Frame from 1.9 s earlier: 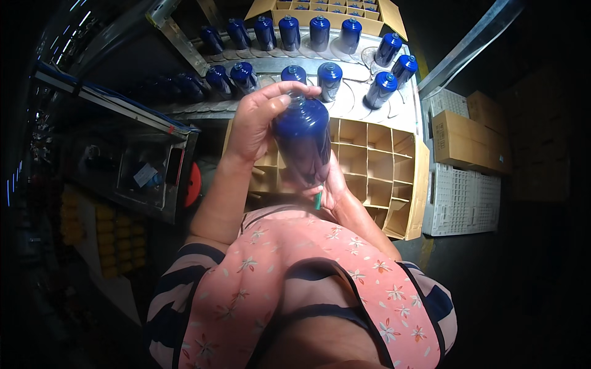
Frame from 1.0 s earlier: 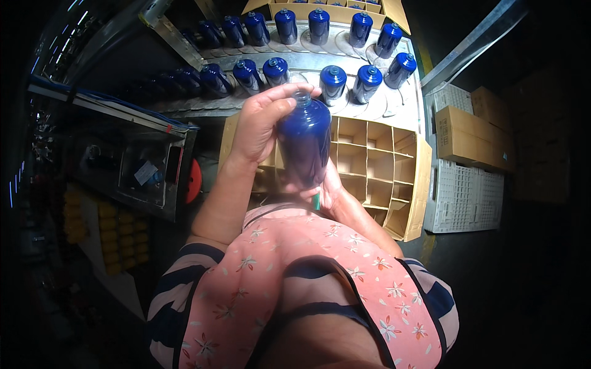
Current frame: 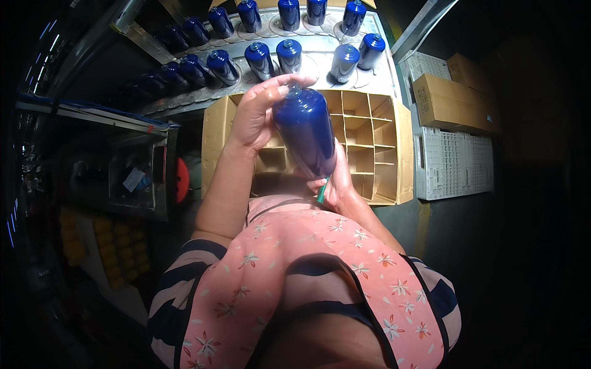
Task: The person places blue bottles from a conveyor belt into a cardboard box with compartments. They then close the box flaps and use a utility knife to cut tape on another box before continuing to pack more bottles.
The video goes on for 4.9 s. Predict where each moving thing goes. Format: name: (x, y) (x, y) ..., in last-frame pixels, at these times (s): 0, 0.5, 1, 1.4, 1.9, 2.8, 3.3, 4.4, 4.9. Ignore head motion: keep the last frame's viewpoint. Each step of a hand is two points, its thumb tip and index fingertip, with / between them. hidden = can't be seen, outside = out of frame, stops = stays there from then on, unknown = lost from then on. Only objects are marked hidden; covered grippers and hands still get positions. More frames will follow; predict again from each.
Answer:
blue glass bottle: (306, 131) (376, 173) (430, 228) (443, 241) (503, 250) (534, 152) (519, 70) outside outside
empty cardboard box with dividers: (334, 144) (334, 144) (306, 151) (327, 163) (444, 198) (490, 98) (466, 30) outside outside
green utility knife: (322, 192) (369, 228) (391, 260) (406, 268) (479, 266) (521, 162) (512, 80) hidden hidden
left hand: (285, 89)/(303, 78) (277, 125)/(286, 107) (317, 220)/(325, 204) (333, 225)/(338, 217) (455, 244)/(460, 239) (504, 106)/(506, 105) (486, 36)/(485, 32) outside outside
right hand: (333, 137)/(304, 145) (391, 183)/(364, 183) (426, 240)/(411, 228) (438, 251)/(426, 238) (499, 258)/(497, 245) (534, 160)/(529, 148) (522, 77)/(514, 68) outside outside

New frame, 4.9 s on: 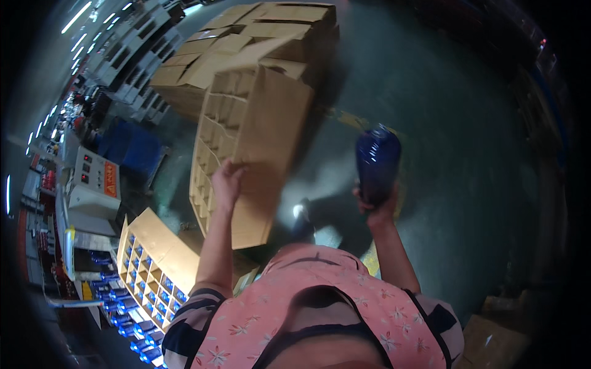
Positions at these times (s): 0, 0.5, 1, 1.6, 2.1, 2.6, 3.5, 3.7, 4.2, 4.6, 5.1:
blue glass bottle: (378, 166) (307, 92) (274, 82) (220, 106) (177, 140) (147, 140) (124, 126) (122, 128) (118, 130) (118, 132) (137, 134)
empty cardboard box with dividers: (248, 148) (257, 74) (256, 67) stops
green utility knife: hidden (286, 92) (272, 59) (207, 95) (154, 131) (131, 119) (106, 116) (104, 115) (102, 111) (103, 112) (119, 113)
left hand: (243, 170)/(239, 159) (261, 85)/(257, 76) (240, 73)/(239, 71) (159, 74)/(163, 68) (112, 123)/(114, 120) (97, 117)/(99, 117) (89, 113)/(89, 109) (87, 110)/(88, 109) (86, 108)/(86, 108) (86, 111)/(86, 110) (100, 126)/(102, 126)
right hand: (395, 178)/(364, 175) (301, 60)/(280, 66) (271, 38)/(257, 48) (196, 79)/(189, 91) (143, 124)/(141, 135) (123, 114)/(121, 123) (103, 108)/(102, 115) (101, 111)/(100, 115) (99, 111)/(98, 115) (100, 112)/(98, 116) (117, 111)/(116, 116)

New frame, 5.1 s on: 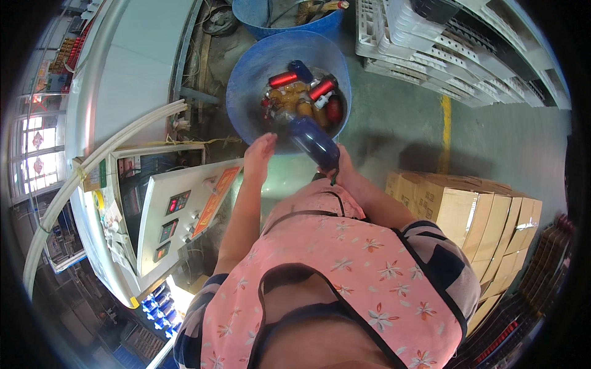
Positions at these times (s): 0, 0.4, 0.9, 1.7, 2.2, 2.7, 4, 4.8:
blue glass bottle: (313, 142) (336, 124) (272, 124) (272, 124) (272, 124) (272, 124) hidden hidden
empty cardboard box with dividers: (387, 340) (387, 340) (387, 340) (387, 340) (387, 340) (387, 340) (391, 325) (391, 326)
green utility knife: (332, 177) hidden hidden (376, 279) (380, 329) hidden (333, 325) (335, 345)
left hand: (264, 141)/(271, 134) (282, 176)/(285, 172) (285, 202)/(286, 195) (292, 264)/(296, 261) (362, 284)/(366, 281) (375, 321)/(380, 309) (386, 329)/(382, 325) (404, 325)/(403, 324)
right hand: (338, 143)/(322, 150) (352, 120)/(347, 128) (339, 123)/(337, 123) (379, 270)/(381, 265) (385, 323)/(388, 318) (352, 343)/(351, 339) (341, 328)/(340, 325) (343, 345)/(340, 344)

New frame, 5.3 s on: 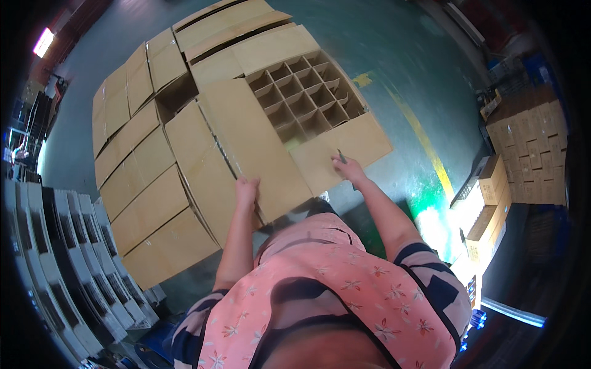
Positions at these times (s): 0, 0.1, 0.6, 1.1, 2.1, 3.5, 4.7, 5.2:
empty cardboard box with dividers: (295, 118) (300, 109) (315, 77) (318, 82) (329, 115) (321, 111) (356, 114) hidden
green utility knife: (346, 166) (348, 155) (323, 40) (341, 50) (404, 156) (374, 102) (448, 148) (502, 208)
left hand: (258, 179)/(257, 180) (257, 178)/(256, 178) (267, 175)/(260, 170) (272, 175)/(263, 170) (325, 158)/(318, 144) (312, 193)/(311, 194) (371, 178)/(374, 183) (472, 153)/(469, 156)
right hand: (335, 162)/(333, 158) (337, 154)/(333, 152) (319, 39)/(318, 39) (334, 37)/(328, 42) (405, 129)/(397, 129) (364, 109)/(368, 106) (444, 142)/(441, 138) (505, 206)/(500, 203)

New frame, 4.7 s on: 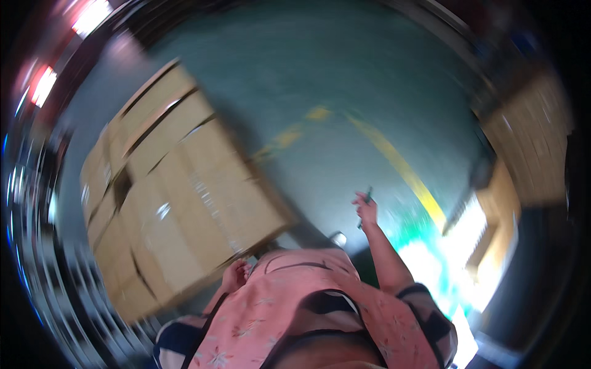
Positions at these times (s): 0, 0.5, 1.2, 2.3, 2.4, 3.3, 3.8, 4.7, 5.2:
green utility knife: (366, 205) (479, 260) (444, 349) outside outside outside outside (446, 368) (484, 325)
divided cardboard box of blue bottles: hidden outside outside (431, 362) (433, 362) (437, 368) (443, 365) stops
left hand: (239, 260)/(244, 264) (413, 203)/(408, 207) (499, 206)/(497, 206) (465, 341)/(465, 335) (469, 342)/(467, 337) (474, 338)/(473, 334) (474, 339)/(474, 335) (480, 331)/(476, 328) (493, 276)/(486, 274)
right hand: (358, 198)/(355, 193) (483, 257)/(476, 254) (451, 344)/(445, 346) outside outside outside outside (451, 366)/(450, 363) (490, 321)/(487, 320)

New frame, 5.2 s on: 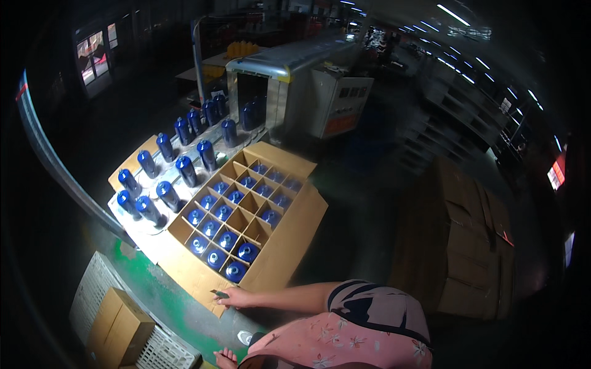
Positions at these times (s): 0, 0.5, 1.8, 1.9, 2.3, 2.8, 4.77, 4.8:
green utility knife: (221, 294) (243, 290) (100, 234) (94, 222) (87, 191) (80, 152) hidden hidden
left hand: (211, 347)/(218, 345) outside (118, 313)/(122, 313) (97, 290)/(101, 291) (61, 216)/(64, 218) (81, 242)/(82, 240) (50, 280)/(51, 281) (51, 281)/(53, 281)
right hand: (218, 303)/(213, 299) (233, 293)/(232, 289) (96, 234)/(100, 239) (91, 224)/(94, 230) (84, 192)/(87, 194) (78, 153)/(78, 156) unknown

